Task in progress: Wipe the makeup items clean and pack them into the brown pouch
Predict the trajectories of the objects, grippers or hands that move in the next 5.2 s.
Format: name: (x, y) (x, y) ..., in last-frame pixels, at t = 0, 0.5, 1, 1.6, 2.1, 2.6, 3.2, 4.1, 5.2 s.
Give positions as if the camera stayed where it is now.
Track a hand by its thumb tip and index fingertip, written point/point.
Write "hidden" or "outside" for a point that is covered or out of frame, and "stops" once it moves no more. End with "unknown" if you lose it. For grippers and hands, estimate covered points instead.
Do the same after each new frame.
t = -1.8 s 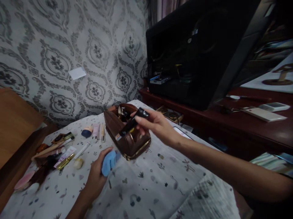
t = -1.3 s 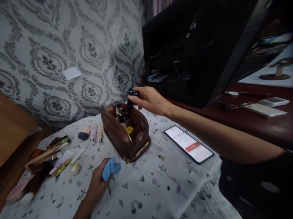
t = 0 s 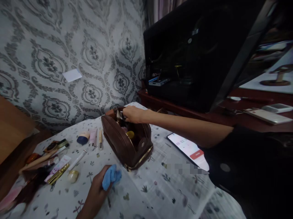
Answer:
blue cloth: (111, 176) (111, 176) (111, 177) (111, 175) (111, 176) (96, 166) (99, 143) (92, 175) (89, 183)
beige cosmetic tube: (100, 138) (100, 138) (100, 138) (100, 138) (100, 138) (100, 138) (99, 134) (91, 160) (91, 168)
left hand: (114, 176)/(115, 172) (113, 178)/(115, 175) (113, 176)/(115, 176) (114, 177)/(115, 174) (114, 177)/(114, 173) (98, 166)/(99, 175) (102, 146)/(98, 147) (94, 168)/(96, 169) (88, 174)/(98, 165)
right hand: (127, 120)/(126, 119) (128, 118)/(126, 117) (131, 118)/(126, 117) (113, 135)/(118, 141) unknown

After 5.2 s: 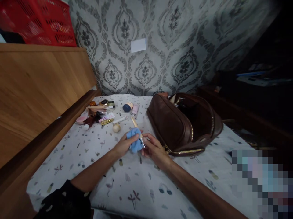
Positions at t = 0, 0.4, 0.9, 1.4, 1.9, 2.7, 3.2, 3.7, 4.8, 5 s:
blue cloth: (134, 139) (124, 130) (130, 134) (132, 136) (136, 142) (130, 137) (131, 137) (130, 139) (133, 138) (133, 138)
beige cosmetic tube: (137, 131) (134, 136) (137, 134) (138, 136) (154, 128) (152, 137) (154, 134) (153, 135) (156, 134) (157, 134)
left hand: (138, 133)/(142, 132) (125, 120)/(126, 124) (133, 127)/(135, 127) (135, 129)/(137, 129) (142, 141)/(142, 136) (135, 130)/(136, 134) (137, 135)/(136, 134) (138, 136)/(137, 134) (140, 137)/(138, 133) (136, 130)/(134, 133)
right hand: (141, 137)/(140, 139) (137, 143)/(136, 145) (139, 142)/(137, 149) (139, 149)/(143, 150) (142, 137)/(144, 136) (146, 136)/(145, 137) (150, 134)/(147, 136) (147, 135)/(150, 140) (155, 131)/(151, 133) (154, 132)/(150, 133)

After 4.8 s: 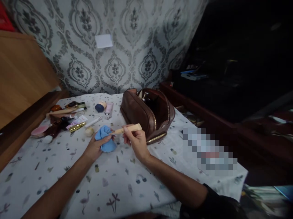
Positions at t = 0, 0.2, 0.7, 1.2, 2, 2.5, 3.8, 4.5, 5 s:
blue cloth: (106, 139) (106, 139) (104, 145) (109, 149) (107, 150) (106, 149) (109, 154) stops
beige cosmetic tube: (126, 130) (127, 130) (127, 128) (127, 132) (126, 132) (126, 134) (135, 136) (183, 88) (163, 105)
left hand: (112, 135)/(111, 132) (108, 130)/(108, 133) (109, 136)/(107, 128) (112, 131)/(111, 135) (114, 133)/(112, 134) (113, 134)/(112, 135) (113, 143)/(115, 143) (116, 143)/(118, 142) (116, 144)/(119, 143)
right hand: (125, 127)/(123, 129) (123, 128)/(122, 129) (127, 125)/(124, 127) (124, 132)/(121, 132) (124, 139)/(120, 129) (120, 134)/(122, 135) (138, 138)/(132, 136) (190, 79)/(183, 77) (165, 102)/(162, 104)

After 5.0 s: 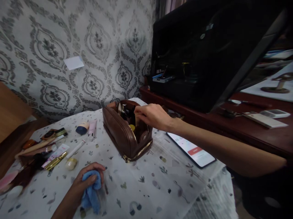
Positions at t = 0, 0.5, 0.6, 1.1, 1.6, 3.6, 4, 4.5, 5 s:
blue cloth: (91, 190) (91, 188) (91, 188) (91, 189) (92, 190) (90, 190) (82, 178) (62, 171) (45, 165)
pair of gold makeup tubes: (56, 161) (56, 161) (56, 161) (56, 161) (56, 161) (56, 161) (56, 161) (57, 158) (53, 153)
left hand: (96, 175)/(103, 170) (97, 175)/(104, 171) (97, 175)/(104, 172) (97, 175)/(104, 171) (97, 176)/(104, 172) (96, 175)/(103, 170) (86, 160)/(89, 161) (55, 163)/(55, 160) (53, 159)/(53, 154)
right hand: (138, 114)/(137, 116) (137, 114)/(134, 113) (138, 114)/(132, 112) (138, 114)/(137, 117) (138, 117)/(138, 119) unknown

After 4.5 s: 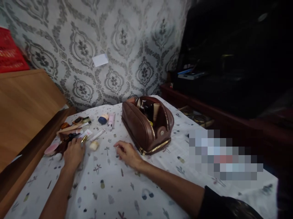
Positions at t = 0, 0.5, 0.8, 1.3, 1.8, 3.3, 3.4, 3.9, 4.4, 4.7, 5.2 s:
blue cloth: (89, 149) (77, 142) (103, 149) (107, 155) (104, 161) (106, 162) (107, 162) (105, 160) (104, 160) (103, 160) (99, 157)
pair of gold makeup tubes: (84, 139) (82, 135) (110, 142) (114, 149) (113, 150) (114, 148) (115, 148) (113, 149) (114, 146) (113, 144) (113, 143)
left hand: (83, 143)/(83, 141) (83, 139)/(82, 136) (106, 146)/(109, 139) (112, 149)/(116, 147) (109, 146)/(111, 151) (110, 146)/(108, 154) (109, 145)/(108, 153) (107, 144)/(110, 150) (109, 147)/(112, 147) (109, 150)/(111, 145) (102, 141)/(107, 141)
right hand: (116, 148)/(113, 149) (115, 149)/(113, 149) (113, 144)/(113, 143) (114, 144)/(116, 149) (113, 148)/(112, 149) (112, 150)/(114, 145) (113, 148)/(115, 143) (112, 147)/(114, 144) (114, 144)/(115, 140) stops

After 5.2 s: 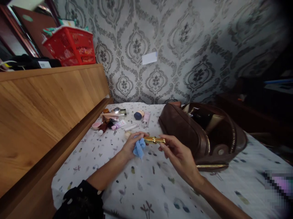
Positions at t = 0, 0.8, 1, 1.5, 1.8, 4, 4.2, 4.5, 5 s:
blue cloth: (139, 147) (186, 149) (193, 154) (191, 157) (190, 157) (188, 160) stops
pair of gold makeup tubes: (154, 140) (216, 124) (245, 118) (218, 130) hidden hidden hidden hidden hidden
left hand: (146, 134)/(147, 136) (195, 128)/(193, 126) (198, 138)/(205, 135) (194, 158)/(210, 158) (193, 160)/(208, 163) (190, 163)/(203, 165) (189, 164)/(202, 166) (190, 164)/(202, 166) (190, 163)/(204, 165)
right hand: (161, 144)/(159, 137) (242, 120)/(225, 112) (267, 115)/(249, 107) (222, 131)/(216, 133) (217, 133)/(207, 134) unknown

